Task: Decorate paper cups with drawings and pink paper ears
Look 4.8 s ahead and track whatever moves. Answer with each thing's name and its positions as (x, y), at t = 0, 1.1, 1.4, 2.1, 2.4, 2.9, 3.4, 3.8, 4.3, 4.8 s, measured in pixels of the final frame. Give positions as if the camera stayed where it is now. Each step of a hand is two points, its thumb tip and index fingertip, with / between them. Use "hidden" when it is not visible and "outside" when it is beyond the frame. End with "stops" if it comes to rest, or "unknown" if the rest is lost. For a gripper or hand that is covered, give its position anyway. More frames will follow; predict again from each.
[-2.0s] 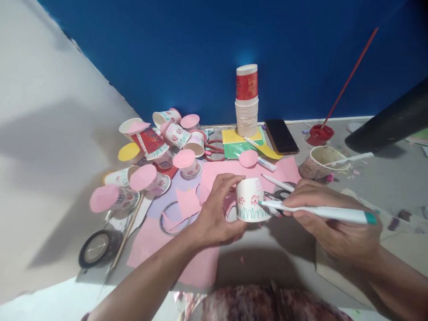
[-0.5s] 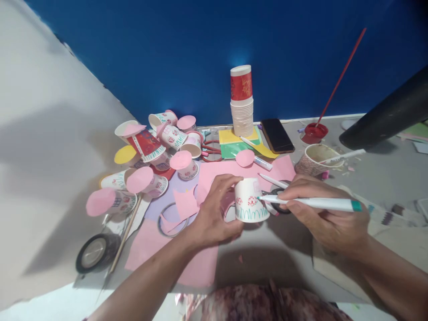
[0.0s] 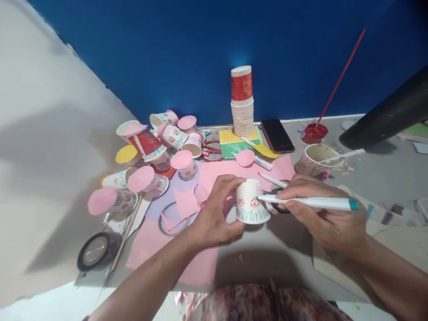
white marker with green end: (310, 202) (304, 207) (301, 210) (305, 207) (307, 206) (307, 206) (312, 194) (264, 194) (299, 187) (307, 205)
left hand: (238, 220)/(249, 184) (241, 223)/(251, 185) (241, 223)/(251, 185) (241, 222)/(251, 186) (242, 222)/(249, 185) (240, 221)/(248, 184) (240, 217)/(243, 181) (257, 235)/(249, 180) (242, 217)/(240, 178) (235, 215)/(240, 179)
right hand: (284, 200)/(278, 202) (280, 206)/(273, 210) (279, 208)/(271, 212) (280, 205)/(275, 209) (281, 204)/(277, 209) (283, 203)/(280, 208) (287, 194)/(281, 187) (255, 231)/(253, 181) (277, 201)/(277, 173) (282, 205)/(277, 205)

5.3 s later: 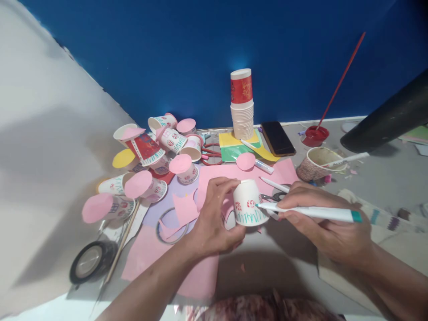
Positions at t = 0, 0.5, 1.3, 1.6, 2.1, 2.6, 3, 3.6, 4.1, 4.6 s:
white marker with green end: (311, 212) (310, 208) (308, 211) (307, 216) (306, 216) (312, 214) (311, 214) (312, 214) (309, 218) (305, 219)
left hand: (236, 223)/(243, 185) (237, 223)/(245, 186) (236, 226)/(248, 189) (237, 226)/(247, 189) (238, 226)/(248, 190) (237, 225)/(246, 189) (238, 226)/(248, 189) (238, 225)/(247, 189) (238, 224)/(248, 188) (241, 227)/(251, 190)

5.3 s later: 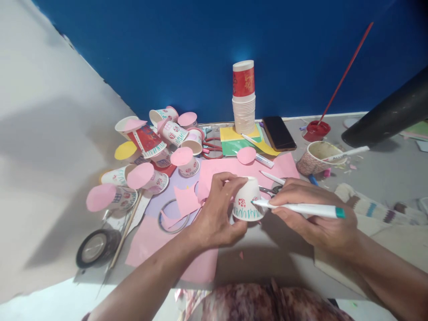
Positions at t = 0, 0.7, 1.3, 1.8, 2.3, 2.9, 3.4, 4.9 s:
white marker with green end: (300, 209) (319, 201) (312, 204) (305, 204) (317, 197) (278, 185) (320, 195) (314, 203)
left hand: (241, 218)/(252, 182) (236, 215)/(245, 179) (244, 215)/(250, 181) (247, 218)/(253, 181) (246, 216)/(249, 180) (261, 234)/(247, 175) (240, 215)/(242, 175) (238, 215)/(243, 176)
right hand: (276, 206)/(272, 208) (291, 198)/(286, 203) (283, 201)/(278, 205) (279, 202)/(275, 206) (288, 195)/(281, 193) (261, 220)/(260, 177) (291, 197)/(284, 184) (288, 202)/(281, 205)

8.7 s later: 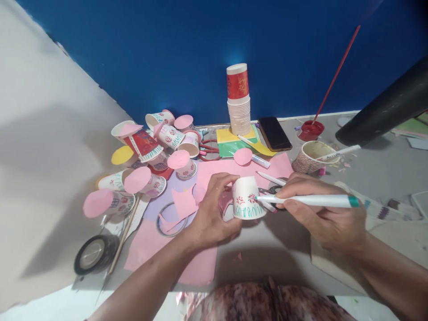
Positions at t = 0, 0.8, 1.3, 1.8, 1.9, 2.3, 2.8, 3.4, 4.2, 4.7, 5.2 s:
white marker with green end: (310, 200) (306, 201) (309, 202) (306, 202) (305, 203) (308, 201) (309, 202) (310, 200) (303, 188) (278, 183) (272, 184)
left hand: (236, 217)/(242, 180) (235, 218)/(241, 180) (234, 218)/(241, 180) (235, 218)/(243, 180) (235, 218)/(242, 180) (236, 217)/(241, 179) (235, 218)/(241, 180) (234, 218)/(241, 180) (245, 211)/(235, 177) unknown
right hand: (283, 199)/(278, 201) (282, 199)/(277, 202) (282, 200)/(277, 202) (280, 201)/(274, 205) (279, 202)/(274, 204) (283, 201)/(277, 203) (284, 200)/(279, 204) (283, 198)/(278, 202) (282, 185)/(279, 179) (259, 221)/(259, 175) (260, 229)/(255, 172)

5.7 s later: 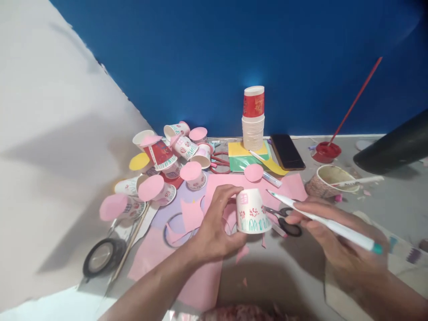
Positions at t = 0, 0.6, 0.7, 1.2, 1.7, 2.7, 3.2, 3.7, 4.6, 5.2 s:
white paper cup with flower and grass drawings: (251, 211) (257, 217) stops
white marker with green end: (324, 220) (328, 236) (324, 236) (325, 233) (321, 234) (319, 237) (321, 237) stops
left hand: (243, 231)/(246, 192) (243, 237)/(254, 198) (242, 237)/(254, 198) (244, 238)/(255, 200) (244, 238)/(257, 203) (249, 241)/(260, 205) (247, 239)/(259, 205) (249, 237)/(259, 206) (246, 237)/(257, 203) (245, 238)/(257, 202)
right hand: (302, 224)/(294, 206) (300, 231)/(292, 230) (299, 230)/(289, 231) (298, 227)/(288, 228) (297, 228)/(286, 231) (292, 232)/(284, 233) (294, 233)/(286, 234) stops

